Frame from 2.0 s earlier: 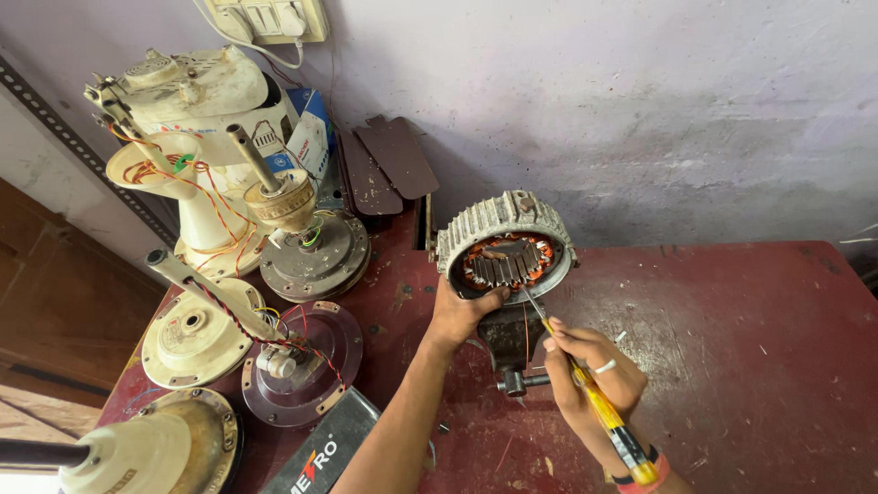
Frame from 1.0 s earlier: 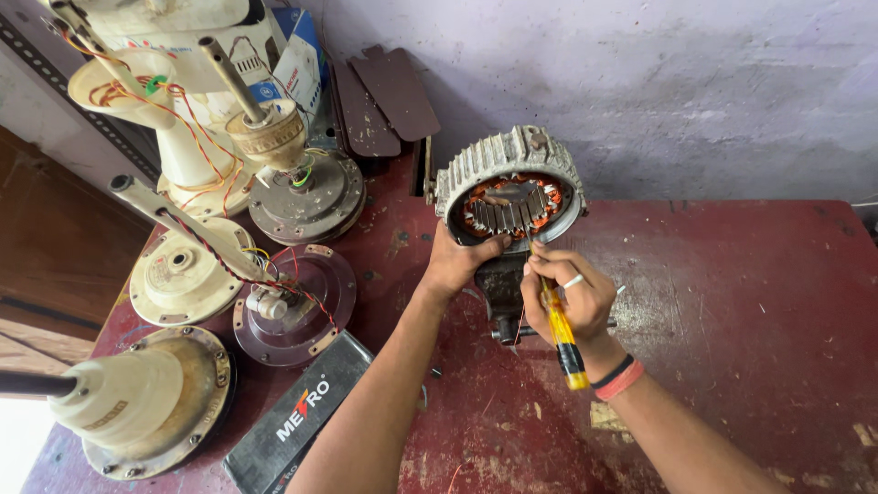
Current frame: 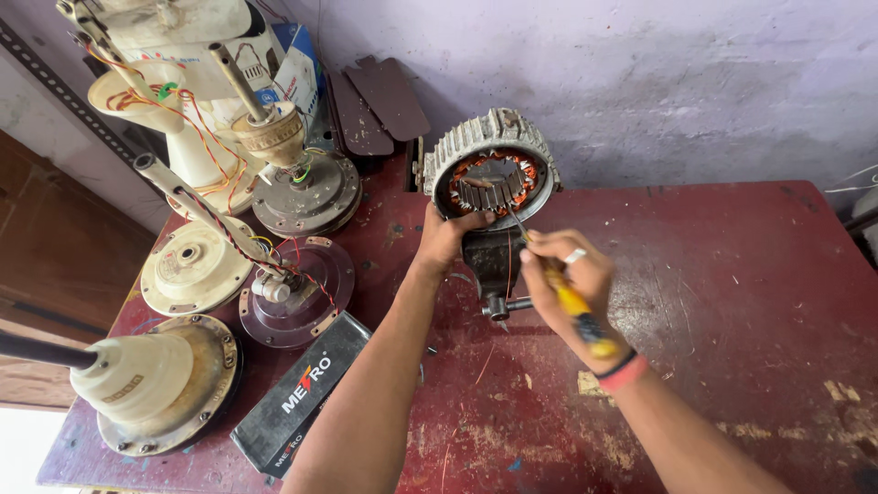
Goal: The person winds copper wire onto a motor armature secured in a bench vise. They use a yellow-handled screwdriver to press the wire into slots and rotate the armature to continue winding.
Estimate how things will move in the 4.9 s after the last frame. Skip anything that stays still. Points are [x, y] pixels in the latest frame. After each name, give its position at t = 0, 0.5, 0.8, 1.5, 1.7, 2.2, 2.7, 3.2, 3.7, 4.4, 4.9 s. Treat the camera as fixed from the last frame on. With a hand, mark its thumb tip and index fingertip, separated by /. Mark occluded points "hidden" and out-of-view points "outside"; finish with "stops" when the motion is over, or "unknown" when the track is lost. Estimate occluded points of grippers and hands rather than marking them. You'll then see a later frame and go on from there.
yellow-handled screwdriver: [560, 283] [637, 342] [620, 370] [579, 341] stops
strand of copper wire: [509, 281] [509, 281] [509, 281] [496, 331] [493, 331] [528, 281] [503, 216] [490, 224] [501, 243] [498, 262] [499, 257]
left hand: [490, 218]/[484, 194] [493, 212]/[483, 178] [484, 222]/[473, 195] [498, 249]/[502, 225] [503, 252]/[511, 230] [502, 251]/[507, 229] [495, 236]/[490, 228] [480, 218]/[476, 227] [479, 217]/[473, 229] [378, 181]/[400, 180] [417, 115]/[481, 155]
right hand: [529, 250]/[533, 252] [613, 324]/[631, 305] [588, 352]/[606, 356] [519, 293]/[524, 294] [498, 323]/[500, 319] [532, 298]/[525, 301] [516, 204]/[519, 200] [499, 223]/[506, 213] [490, 301]/[490, 292] [508, 265]/[506, 258] [507, 254]/[506, 251]

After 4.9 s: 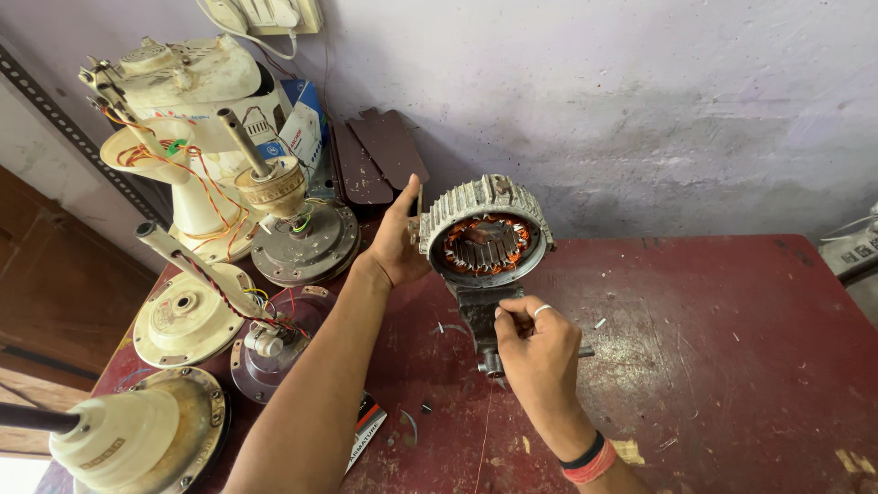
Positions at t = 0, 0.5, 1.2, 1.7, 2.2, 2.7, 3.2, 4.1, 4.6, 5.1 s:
strand of copper wire: [494, 316] [484, 294] [475, 365] [477, 373] [488, 377] [480, 378] [481, 371] [479, 367] [479, 346] [478, 354]
left hand: [413, 174]/[477, 212] [420, 184]/[473, 207] [415, 191]/[472, 207] [421, 198]/[471, 212] [428, 192]/[477, 213] [420, 235]/[439, 221] [491, 280]/[481, 242] [487, 274]/[482, 243] stops
right hand: [502, 312]/[501, 309] [484, 292]/[487, 302] [482, 269]/[491, 285] [483, 272]/[486, 287] [500, 285]/[489, 292] [499, 293]/[487, 310] [501, 287]/[491, 307] [497, 283]/[488, 303] [494, 267]/[490, 292] [497, 279]/[491, 306]

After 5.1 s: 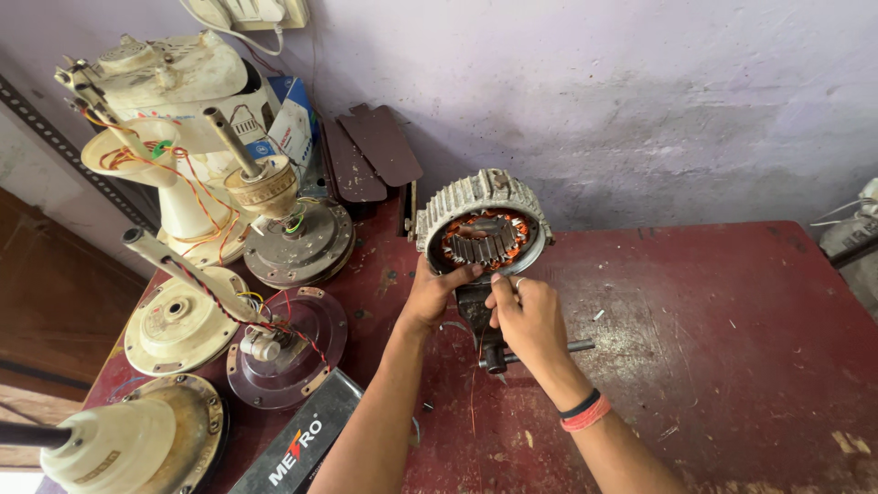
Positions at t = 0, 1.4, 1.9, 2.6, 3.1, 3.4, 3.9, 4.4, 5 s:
strand of copper wire: [479, 354] [506, 324] [500, 345] [505, 351] [493, 369] stops
right hand: [496, 277]/[489, 304] [504, 374]/[499, 392] [496, 479]/[501, 478] [514, 489]/[516, 472] [556, 327]/[585, 291] [504, 258]/[529, 189] [487, 265]/[496, 220] [485, 266]/[492, 228] [491, 268]/[490, 236]

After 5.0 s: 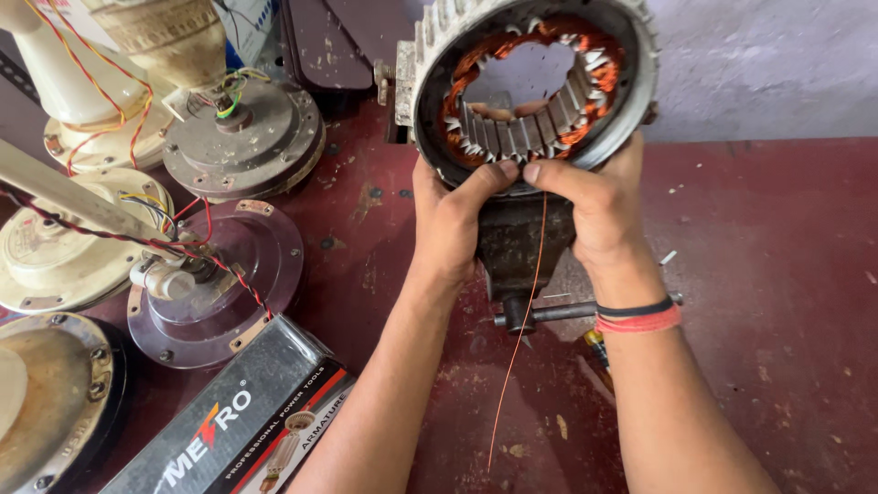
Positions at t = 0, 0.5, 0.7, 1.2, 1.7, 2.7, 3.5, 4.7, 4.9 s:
yellow-handled screwdriver: [604, 360] [604, 360] [604, 360] [604, 360] [604, 360] [604, 360] [604, 360] outside outside
left hand: [508, 169]/[486, 126] [516, 159]/[493, 115] [516, 170]/[505, 135] [511, 168]/[498, 128] [528, 170]/[512, 132] [534, 179]/[498, 120] [533, 182]/[496, 120] [533, 182]/[494, 103] [528, 181]/[489, 96]
right hand: [533, 175]/[536, 116] [545, 164]/[548, 113] [553, 173]/[553, 131] [549, 164]/[552, 143] [567, 164]/[553, 125] [567, 165]/[557, 143] [557, 172]/[553, 140] outside outside

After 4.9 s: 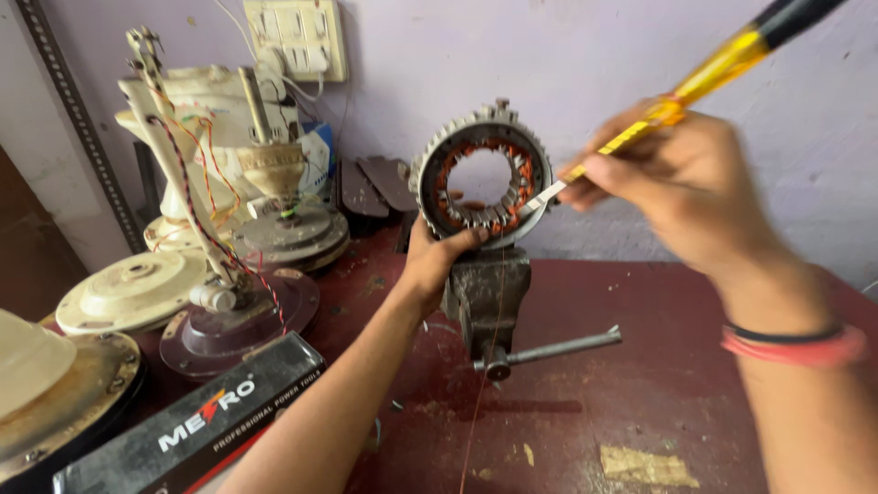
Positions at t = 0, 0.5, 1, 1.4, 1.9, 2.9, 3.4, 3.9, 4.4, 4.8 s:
yellow-handled screwdriver: [663, 114] [641, 150] [603, 176] [592, 251] [547, 276] [558, 247] [600, 153] [587, 159] [596, 175] [589, 253]
left hand: [481, 233]/[461, 193] [483, 232]/[464, 196] [493, 231]/[466, 192] [494, 230]/[468, 193] [492, 234]/[468, 193] [495, 231]/[471, 201] [496, 232]/[477, 205] [496, 232]/[475, 206] [496, 232]/[475, 204] [496, 234]/[484, 211]
right hand: [602, 168]/[593, 155] [588, 151]/[586, 151] [545, 189]/[547, 186] [534, 224]/[538, 232] [518, 238]/[520, 237] [522, 237]/[521, 228] [541, 194]/[533, 190] [537, 192]/[532, 188] [537, 198]/[538, 198] [536, 234]/[537, 232]

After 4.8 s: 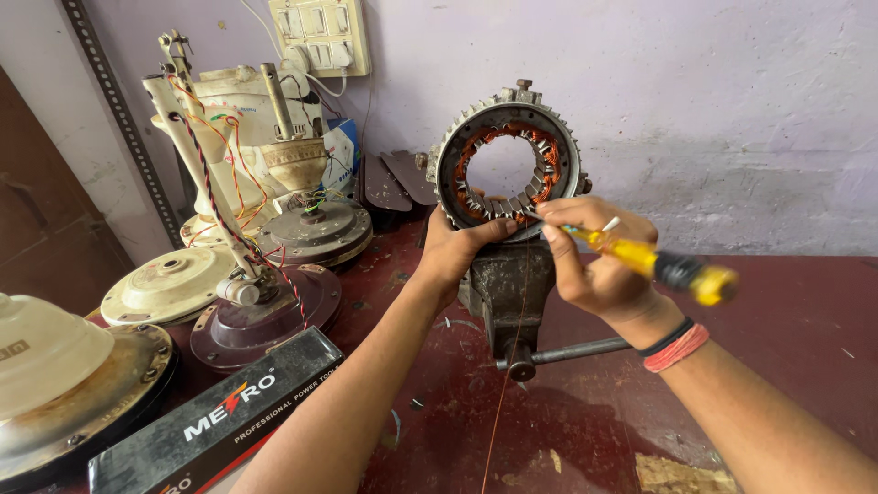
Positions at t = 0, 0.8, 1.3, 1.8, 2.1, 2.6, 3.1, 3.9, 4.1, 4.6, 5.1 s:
yellow-handled screwdriver: [604, 242] [556, 250] [588, 271] [575, 264] [594, 247] [592, 230] [623, 244] [617, 199] [622, 209] [615, 251] [610, 283]
dark metal bench vise: [510, 295] [510, 295] [510, 295] [532, 308] [532, 300] [544, 291] stops
right hand: [552, 225]/[553, 223] [525, 229]/[530, 223] [530, 236]/[536, 234] [530, 236]/[533, 232] [538, 227]/[538, 224] [536, 221]/[530, 225] [558, 223]/[554, 232] [561, 200]/[564, 214] [565, 200]/[566, 212] [560, 224]/[568, 238] [557, 244]/[561, 251]

